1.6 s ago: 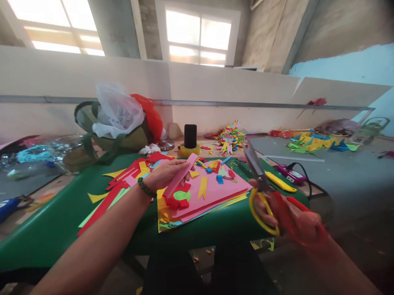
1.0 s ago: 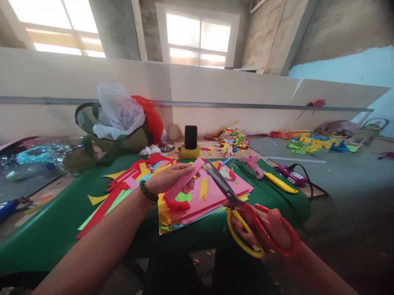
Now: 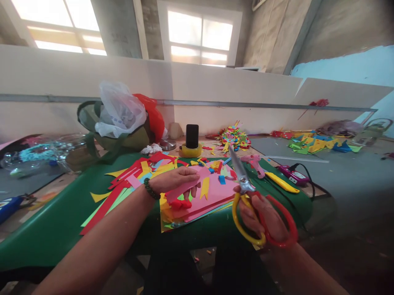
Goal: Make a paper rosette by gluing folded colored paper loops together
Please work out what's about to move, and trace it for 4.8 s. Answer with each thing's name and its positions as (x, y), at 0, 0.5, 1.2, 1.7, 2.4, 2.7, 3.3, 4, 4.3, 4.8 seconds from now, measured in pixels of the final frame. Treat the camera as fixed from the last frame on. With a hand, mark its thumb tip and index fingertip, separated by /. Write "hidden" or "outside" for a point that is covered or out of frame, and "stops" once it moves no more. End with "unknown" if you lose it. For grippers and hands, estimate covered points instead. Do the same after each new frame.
scissors with red and yellow handles: (249, 193) (204, 147) (194, 168) (211, 149) (219, 171) (225, 175) stops
long pink paper strip: (185, 184) (179, 173) (176, 160) (175, 151) (185, 155) (193, 160) (195, 167) (184, 184) stops
small pink paper offcut: (204, 172) (187, 156) (153, 198) stops
left hand: (205, 178)/(198, 188) (194, 165)/(189, 170) (185, 158)/(182, 163) (174, 149)/(167, 150) (183, 152)/(176, 154) unknown
right hand: (251, 195)/(229, 192) (194, 159)/(194, 146) (192, 174)/(185, 163) (203, 159)/(202, 149) (205, 161)/(204, 163) (203, 163)/(203, 163) (202, 163)/(206, 163) (197, 174)/(195, 172) (199, 170)/(195, 170) (196, 172)/(197, 170)

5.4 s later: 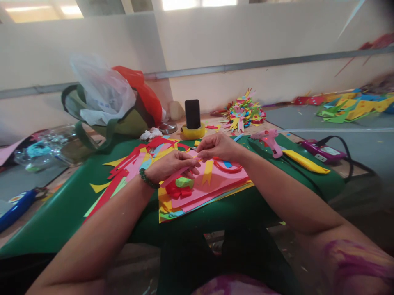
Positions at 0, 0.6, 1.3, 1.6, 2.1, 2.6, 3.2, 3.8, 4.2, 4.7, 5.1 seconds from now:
long pink paper strip: (183, 166) (185, 166) (191, 163) (190, 162) (192, 160) (194, 158) (182, 175) (190, 166) (195, 160) (196, 157) (193, 163)
right hand: (195, 158)/(197, 155) (197, 160)/(197, 156) (206, 153)/(206, 151) (208, 151)/(208, 148) (208, 153)/(208, 146) (208, 152)/(209, 150) (198, 165)/(198, 161) (208, 152)/(208, 150) (209, 152)/(209, 149) (210, 151)/(211, 148) (208, 154)/(209, 151)

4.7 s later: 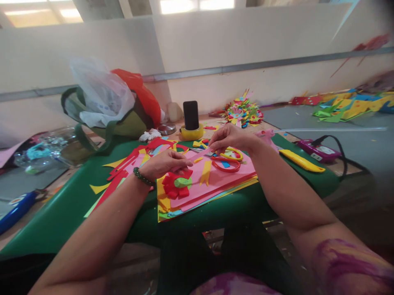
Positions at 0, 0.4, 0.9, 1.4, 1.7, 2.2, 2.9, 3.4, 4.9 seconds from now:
long pink paper strip: (194, 157) (191, 163) (187, 164) (193, 156) (193, 153) (194, 157) (192, 163) (189, 160) (181, 144)
left hand: (195, 165)/(190, 168) (197, 163)/(190, 172) (197, 166)/(193, 169) (195, 163)/(191, 167) (192, 162)/(185, 168) (191, 165)/(188, 170) (200, 164)/(200, 169) (194, 152)/(197, 155) (186, 139)/(182, 147)
right hand: (208, 151)/(209, 149) (205, 154)/(206, 151) (196, 161)/(197, 157) (206, 150)/(206, 146) (208, 147)/(209, 144) (208, 149)/(208, 146) (203, 150)/(202, 146) (198, 137)/(195, 134) (185, 153)/(192, 155)

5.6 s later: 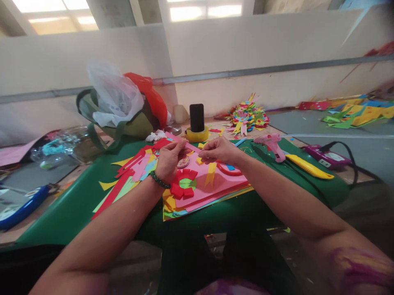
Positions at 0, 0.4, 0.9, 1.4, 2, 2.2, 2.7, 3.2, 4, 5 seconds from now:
long pink paper strip: (187, 145) (185, 145) (187, 144) (187, 139) (188, 144) (190, 147) (194, 150) (195, 150) (191, 147) (192, 147)
left hand: (192, 138)/(186, 146) (204, 150)/(198, 154) (188, 136)/(181, 146) (185, 133)/(184, 141) (196, 148)/(192, 152) (194, 144)/(190, 148) (198, 150)/(196, 155) (201, 150)/(199, 157) (191, 138)/(189, 146) (194, 139)/(191, 149)
right hand: (193, 157)/(200, 158) (192, 159)/(200, 158) (195, 158)/(201, 159) (192, 153)/(201, 156) (192, 160)/(192, 164) (191, 156)/(193, 159) (194, 154)/(197, 159) (194, 154)/(198, 160) (190, 156)/(197, 156) (188, 154)/(195, 157)

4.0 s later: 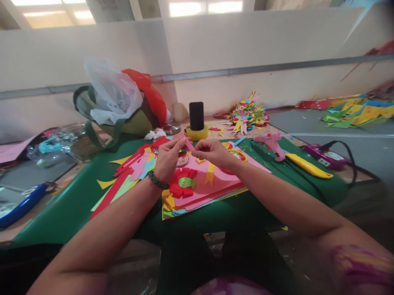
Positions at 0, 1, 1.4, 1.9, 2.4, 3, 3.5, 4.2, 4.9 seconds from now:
left hand: (190, 136)/(188, 144) (193, 138)/(190, 147) (195, 141)/(192, 148) (194, 142)/(188, 148) (191, 140)/(184, 143) (199, 151)/(193, 153) (195, 155)/(194, 160) (201, 152)/(199, 155) (194, 141)/(192, 149)

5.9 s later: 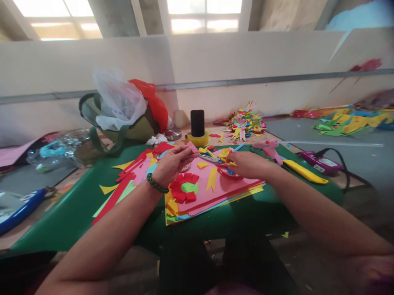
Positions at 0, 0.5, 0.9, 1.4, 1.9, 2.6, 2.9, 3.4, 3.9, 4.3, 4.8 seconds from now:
scissors with red and yellow handles: (223, 165) (227, 158) (249, 140) (218, 157) (217, 164) (217, 165) (217, 166) (217, 167) (217, 168) (217, 168) (230, 154)
long pink paper strip: (192, 148) (189, 146) (187, 143) (182, 141) (184, 143) (186, 144) stops
left hand: (194, 149)/(190, 150) (193, 147)/(188, 148) (190, 143)/(185, 145) (184, 141)/(180, 142) (187, 144)/(184, 144) (190, 144)/(186, 145) (189, 144)/(185, 145) (190, 144)/(184, 146) (189, 146)/(185, 146) (189, 146)/(184, 147) (186, 144)/(181, 145)
right hand: (229, 165)/(228, 165) (240, 168)/(235, 154) (249, 159)/(235, 135) (212, 177)/(213, 154) (210, 184)/(211, 158) (214, 183)/(206, 159) (213, 181)/(206, 160) (210, 180)/(207, 164) (209, 177)/(211, 172) (208, 175)/(212, 174) (222, 155)/(223, 153)

